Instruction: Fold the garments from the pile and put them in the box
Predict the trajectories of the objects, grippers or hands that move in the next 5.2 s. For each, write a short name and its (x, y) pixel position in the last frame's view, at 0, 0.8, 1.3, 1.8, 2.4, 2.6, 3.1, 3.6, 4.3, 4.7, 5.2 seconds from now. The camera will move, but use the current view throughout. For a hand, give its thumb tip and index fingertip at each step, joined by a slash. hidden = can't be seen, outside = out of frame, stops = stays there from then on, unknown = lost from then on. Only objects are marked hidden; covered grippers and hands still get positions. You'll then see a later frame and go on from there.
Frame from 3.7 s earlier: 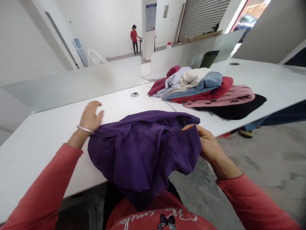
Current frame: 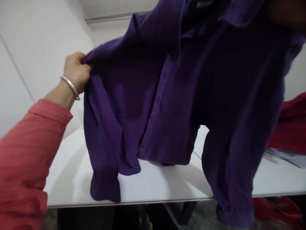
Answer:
purple button-up shirt: (177, 96) (158, 118) (147, 131) (148, 136) (150, 137) (152, 138) (161, 179) (158, 173) (159, 180) (162, 181) outside

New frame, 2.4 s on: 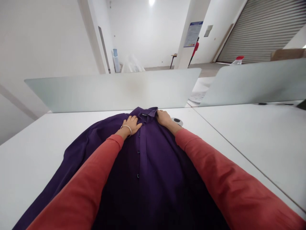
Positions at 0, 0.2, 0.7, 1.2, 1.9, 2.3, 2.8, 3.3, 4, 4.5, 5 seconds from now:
purple button-up shirt: (146, 169) (148, 171) (153, 220) (152, 213) (150, 221) (151, 222) outside outside hidden hidden hidden
left hand: (142, 124)/(139, 119) (141, 122)/(137, 117) (165, 181)/(164, 162) (203, 193)/(193, 168) (79, 170)/(80, 159) outside/(59, 202) outside outside unknown
right hand: (157, 116)/(156, 114) (160, 117)/(160, 112) (239, 183)/(245, 183) (264, 139)/(257, 135) outside/(217, 227) unknown

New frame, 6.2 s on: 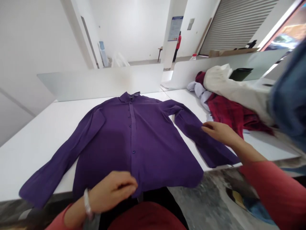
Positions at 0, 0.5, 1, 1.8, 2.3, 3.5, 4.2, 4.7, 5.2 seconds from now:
purple button-up shirt: (135, 142) (137, 138) (137, 128) (135, 126) (132, 126) (130, 128) (132, 139) (135, 141) (135, 142)
left hand: (136, 186)/(138, 190) (146, 136)/(142, 128) (145, 136)/(142, 128) (148, 136)/(143, 129) (148, 136)/(143, 128) (148, 137)/(142, 127) (139, 132)/(134, 128) (138, 130)/(133, 125) (135, 131)/(131, 129)
right hand: (202, 127)/(202, 129) (158, 103)/(157, 104) (162, 98)/(162, 99) (136, 103)/(132, 102) (133, 100)/(133, 102) (132, 113)/(131, 114) (131, 112)/(131, 111) (131, 110)/(130, 108) (135, 123)/(133, 126)

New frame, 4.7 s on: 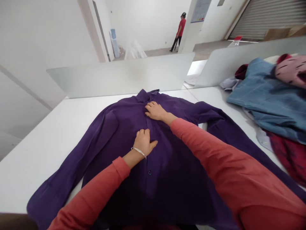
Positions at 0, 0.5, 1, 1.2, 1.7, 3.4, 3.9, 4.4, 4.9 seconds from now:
purple button-up shirt: (151, 153) (151, 155) (151, 156) (151, 155) (152, 150) (176, 162) (158, 152) (152, 147) (148, 143)
left hand: (155, 141)/(149, 133) (152, 142)/(147, 137) (148, 142)/(146, 140) (150, 142)/(149, 137) (151, 137)/(151, 132) (242, 59)/(245, 53) (156, 52)/(160, 48) unknown
right hand: (146, 113)/(145, 110) (151, 131)/(149, 133) (149, 131)/(146, 131) (145, 131)/(142, 128) (245, 126)/(247, 124) (295, 3)/(268, 18) (190, 119)/(198, 114) (191, 119)/(190, 121) (191, 122)/(191, 122)

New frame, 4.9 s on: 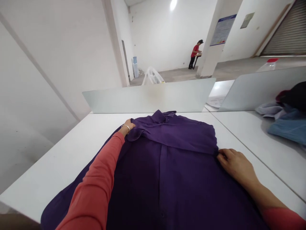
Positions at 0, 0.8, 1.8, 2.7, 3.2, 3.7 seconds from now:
purple button-up shirt: (163, 169) (166, 170) (166, 178) (165, 172) (160, 169) (163, 172)
left hand: (136, 126)/(136, 123) (130, 140)/(135, 137) (89, 168)/(87, 167) unknown
right hand: (218, 153)/(218, 152) (218, 154)/(218, 154) (216, 153)/(217, 153) (170, 156)/(171, 150) stops

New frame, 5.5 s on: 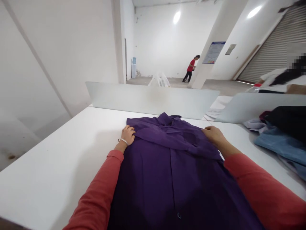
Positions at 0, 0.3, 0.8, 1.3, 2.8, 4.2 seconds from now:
purple button-up shirt: (172, 172) (170, 166) (170, 155) (168, 155) (166, 179) (197, 209)
left hand: (133, 136)/(136, 133) (134, 137)/(136, 133) (131, 136)/(134, 133) (130, 136)/(132, 135) (129, 136)/(134, 130) outside

